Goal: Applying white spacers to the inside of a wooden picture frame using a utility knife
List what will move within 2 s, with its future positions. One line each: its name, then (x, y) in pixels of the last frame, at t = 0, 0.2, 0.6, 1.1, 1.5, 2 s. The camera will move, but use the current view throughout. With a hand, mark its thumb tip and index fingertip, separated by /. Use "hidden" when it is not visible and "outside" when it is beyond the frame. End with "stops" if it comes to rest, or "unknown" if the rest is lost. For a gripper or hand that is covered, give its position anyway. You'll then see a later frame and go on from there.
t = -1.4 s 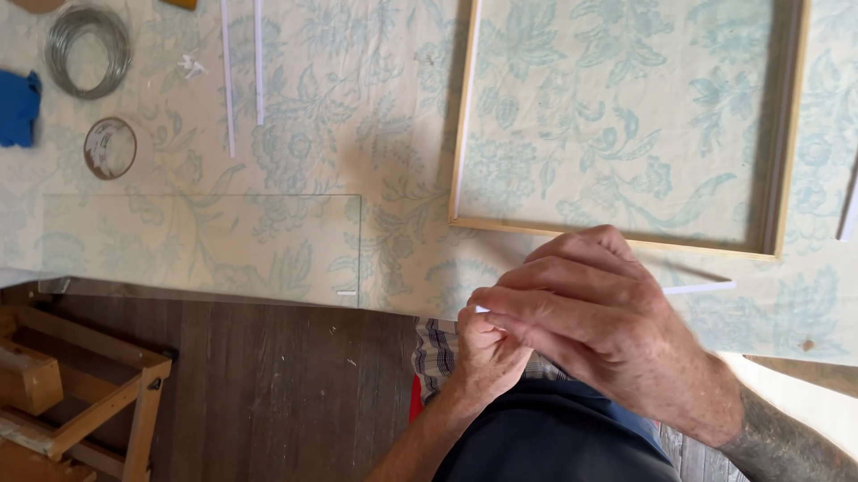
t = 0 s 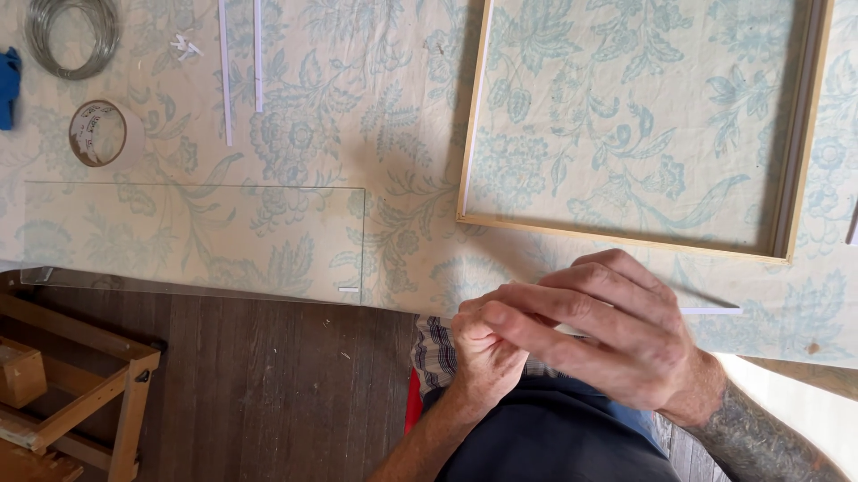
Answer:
long white spacer strip: (611, 308) (620, 311) (623, 312) (633, 313) stops
left hand: (525, 309)/(523, 328) (545, 319)/(516, 342) (551, 321)/(540, 315) (561, 336)/(552, 309) (561, 323)/(559, 310) (559, 324)/(543, 322)
right hand: (520, 334)/(491, 305) (537, 343)/(505, 313) (502, 332)/(490, 310) (533, 307)/(508, 315) (530, 311)/(528, 323) (526, 316)/(505, 324)

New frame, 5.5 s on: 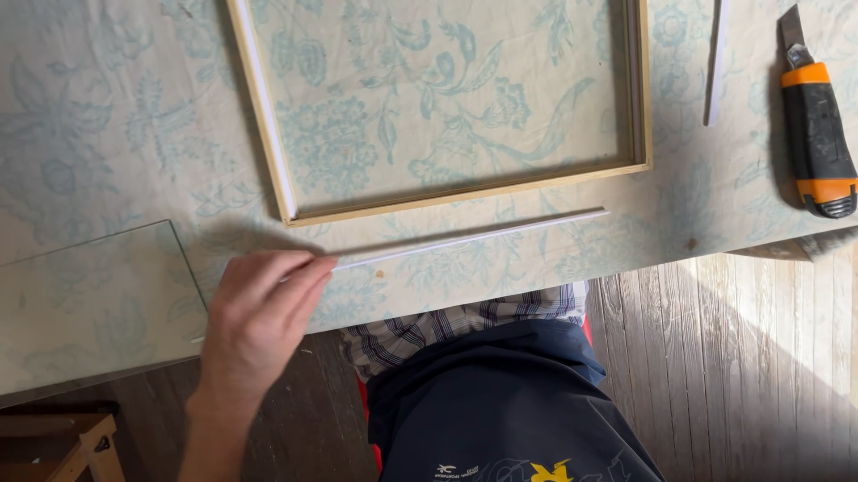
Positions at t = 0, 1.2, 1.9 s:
long white spacer strip: (449, 242) (338, 341) (338, 341)
left hand: (329, 280)/(329, 258) outside outside

